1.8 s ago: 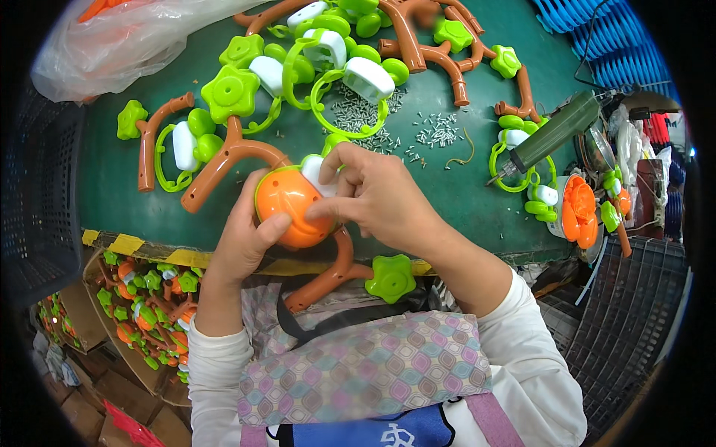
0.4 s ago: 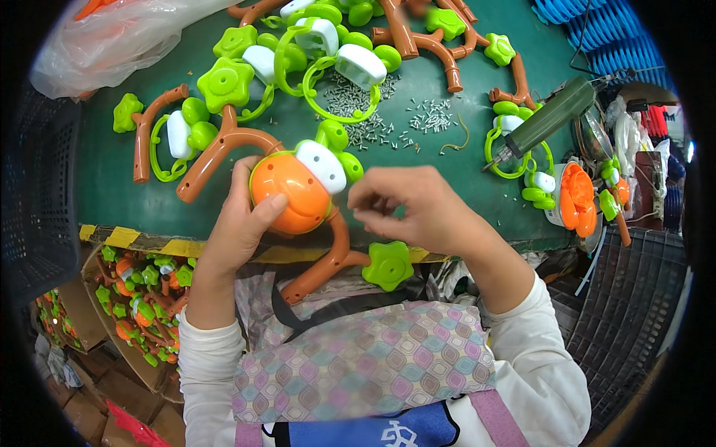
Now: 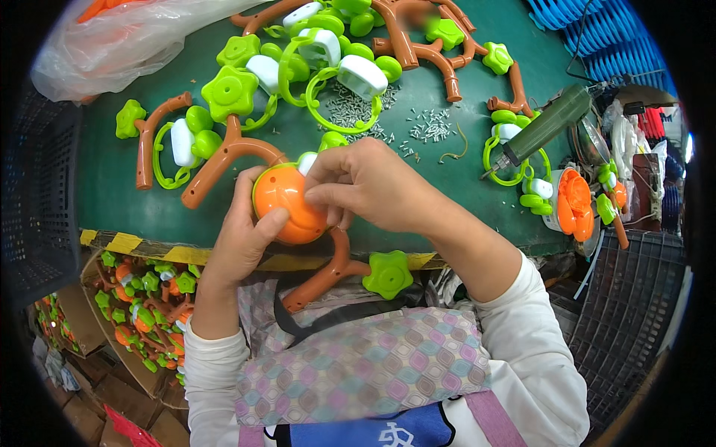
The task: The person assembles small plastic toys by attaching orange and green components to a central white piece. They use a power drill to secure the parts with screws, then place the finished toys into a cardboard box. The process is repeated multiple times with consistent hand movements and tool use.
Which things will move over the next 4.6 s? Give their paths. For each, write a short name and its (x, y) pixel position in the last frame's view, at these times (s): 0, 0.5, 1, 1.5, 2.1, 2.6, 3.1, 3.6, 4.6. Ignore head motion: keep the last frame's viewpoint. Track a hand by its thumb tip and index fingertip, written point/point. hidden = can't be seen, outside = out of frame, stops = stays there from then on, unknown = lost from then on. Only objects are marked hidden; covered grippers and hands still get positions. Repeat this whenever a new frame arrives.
orange toy with white face and two brown branches: (291, 203) (294, 205) (298, 197) (301, 194) (305, 193) (303, 195) (299, 189) (297, 189) (289, 197)
dark green electric screwdriver: (545, 126) (545, 126) (556, 134) (468, 166) (492, 221) (510, 228) (512, 229) (443, 223) (423, 100)
left hand: (286, 207)/(274, 169) (283, 212)/(272, 169) (291, 201)/(279, 164) (302, 193)/(288, 161) (301, 187)/(293, 162) (299, 192)/(289, 164) (318, 233)/(311, 216) (332, 222)/(265, 155) (302, 227)/(260, 167)
right hand: (309, 197)/(312, 196) (582, 132)/(586, 128) (600, 137)/(545, 76) (485, 219)/(339, 118) (567, 329)/(416, 150) (572, 334)/(468, 174) (598, 329)/(534, 152) (509, 387)/(307, 118) (412, 132)/(363, 53)

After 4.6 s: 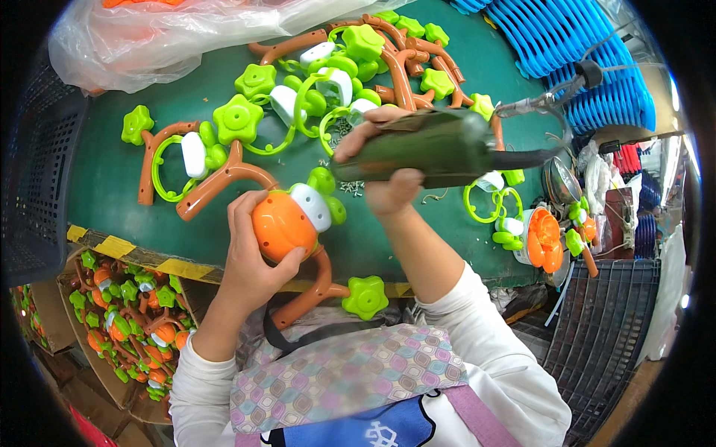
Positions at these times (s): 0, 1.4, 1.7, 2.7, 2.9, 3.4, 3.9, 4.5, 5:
orange toy with white face and two brown branches: (286, 225) (286, 225) (294, 234) (294, 218) (292, 218) (297, 225) (296, 230) (294, 219) (295, 287)
dark green electric screwdriver: (416, 150) (386, 124) (338, 130) (478, 214) (483, 226) (474, 246) (425, 260) (518, 246) (518, 190)
left hand: (296, 253)/(263, 194) (274, 236)/(271, 223) (291, 249)/(288, 238) (297, 240)/(294, 231) (302, 243)/(300, 233) (302, 225)/(297, 215) (307, 225)/(303, 218) (298, 231)/(259, 188) (339, 322)/(253, 253)
right hand: (409, 179)/(370, 105) (447, 186)/(288, 90) (348, 184)/(256, 136) (555, 281)/(434, 140) (551, 298)/(437, 160) (519, 316)/(410, 201) (402, 314)/(326, 239) (541, 295)/(475, 181) (526, 176)/(512, 174)

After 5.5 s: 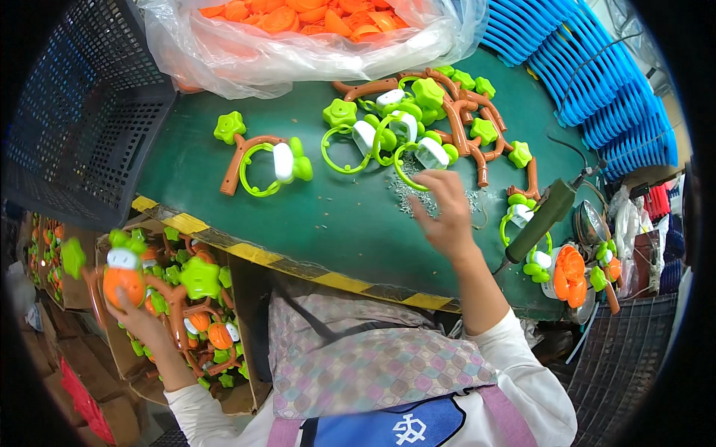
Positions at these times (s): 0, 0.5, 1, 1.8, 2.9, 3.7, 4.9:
green ring with white face piece: (275, 165) (280, 161) (301, 186) (313, 175) (323, 195) (337, 208) (345, 221)
brown branch with green flower: (243, 146) (243, 146) (243, 146) (225, 187) (265, 203) (277, 221) (280, 227)
brown branch with green flower: (452, 108) (452, 108) (452, 108) (452, 108) (452, 108) (479, 184) (402, 230)
left hand: (118, 289)/(107, 290) (195, 210)/(183, 195) (276, 193)/(275, 183) (242, 196)/(260, 182) (292, 223)/(303, 202) (312, 251)/(323, 242) (320, 263)/(333, 253)
right hand: (413, 198)/(421, 179) (250, 203)/(252, 192) (319, 222)/(313, 194) (325, 220)/(322, 210) (322, 250)/(327, 241) (482, 183)/(462, 170) (393, 142)/(401, 141)

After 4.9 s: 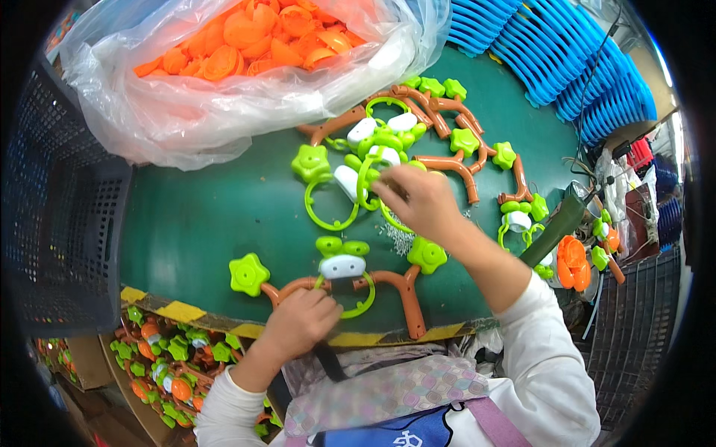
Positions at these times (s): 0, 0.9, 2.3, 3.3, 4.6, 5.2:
green ring with white face piece: (343, 278) (348, 298) (345, 275) (308, 310) (321, 270) (336, 284)
brown branch with green flower: (279, 297) (268, 281) (281, 289) (251, 295) (252, 291) (265, 302)
brown branch with green flower: (405, 284) (405, 284) (406, 288) (388, 313) (383, 311) (394, 334)
orange half shell: hidden (345, 250) (342, 302) hidden hidden hidden
left hand: (327, 322)/(338, 310) (321, 277)/(302, 229) (340, 324)/(327, 283) (324, 310)/(294, 281) (319, 314)/(303, 273) (329, 325)/(317, 280)
right hand: (376, 187)/(386, 183) (383, 242)/(368, 231) (359, 334)/(356, 315) (289, 306)/(282, 283) (363, 331)/(347, 274) (360, 329)/(339, 292)

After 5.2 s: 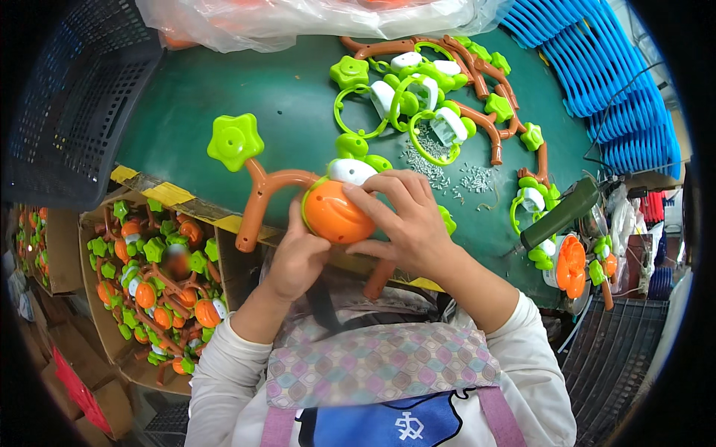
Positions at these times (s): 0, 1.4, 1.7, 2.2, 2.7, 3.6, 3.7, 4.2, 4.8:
dark green electric screwdriver: (559, 213) (559, 213) (559, 213) (559, 213) (559, 213) (559, 213) (559, 213) (565, 217) (499, 241)
green ring with white face piece: (348, 180) (355, 188) (358, 182) (366, 191) (365, 193) (362, 195) (363, 194) (372, 192) (378, 188)
brown branch with green flower: (264, 186) (296, 145) (303, 142) (306, 142) (307, 144) (303, 146) (304, 145) (315, 142) (319, 141)
brown branch with green flower: (392, 259) (363, 267) (367, 267) (373, 267) (372, 269) (374, 266) stops
orange half shell: (339, 212) (333, 204) (337, 202) (342, 205) (342, 207) (339, 209) (340, 208) (348, 206) (354, 203)
left hand: (325, 229)/(324, 182) (325, 183)/(328, 171) (330, 183)/(335, 172) (341, 188)/(338, 176) (343, 195)/(338, 181) (339, 201)/(333, 182) (340, 200)/(334, 182) (351, 197)/(341, 179) (362, 193)/(352, 177)
right hand: (356, 246)/(348, 189) (373, 231)/(370, 218) (363, 230)/(355, 201) (408, 237)/(407, 224) (390, 242)/(393, 236) (508, 210)/(525, 205) (569, 216)/(580, 217) (595, 235)/(559, 174) (443, 241)/(416, 226)

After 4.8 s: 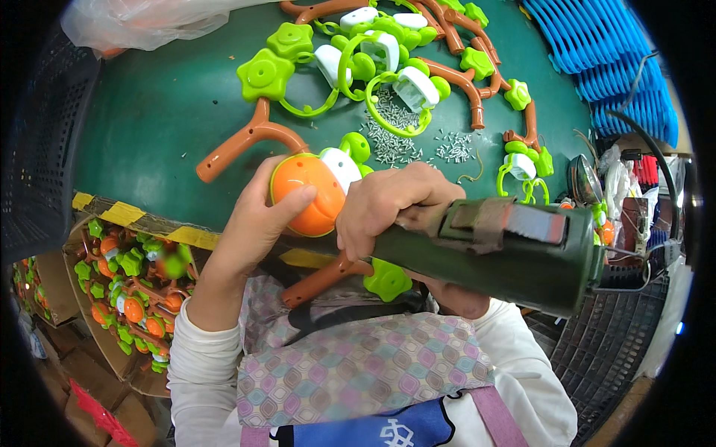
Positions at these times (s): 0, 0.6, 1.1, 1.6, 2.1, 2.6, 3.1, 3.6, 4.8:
dark green electric screwdriver: (483, 248) (553, 191) (533, 162) (558, 168) (555, 167) (511, 132) (523, 107) (535, 156) (372, 136)
green ring with white face piece: (333, 174) (342, 171) (378, 163) (381, 149) (372, 151) (362, 140) (352, 134) (340, 142) (233, 184)
brown branch with green flower: (257, 130) (267, 122) (307, 111) (302, 99) (295, 100) (290, 98) (279, 95) (266, 108) (218, 113)
brown branch with green flower: (345, 266) (358, 262) (398, 248) (393, 247) (384, 246) (379, 235) (366, 235) (355, 257) (287, 274)
orange half shell: (308, 196) (315, 187) (357, 176) (360, 168) (348, 166) (343, 163) (331, 161) (310, 174) (255, 182)
left hand: (313, 186)/(305, 163) (298, 180)/(275, 146) (324, 202)/(303, 147) (343, 198)/(344, 179) (331, 199)/(341, 187) (319, 185)/(322, 170) (324, 182)/(325, 168) (316, 205)/(304, 167) (192, 161)/(190, 157)
right hand: (401, 264)/(371, 234) (575, 241)/(504, 126) (552, 200)/(491, 110) (607, 235)/(560, 97) (600, 252)/(535, 89) (545, 215)/(405, 95) (568, 219)/(397, 54) (571, 294)/(390, 74) (421, 214)/(294, 136)

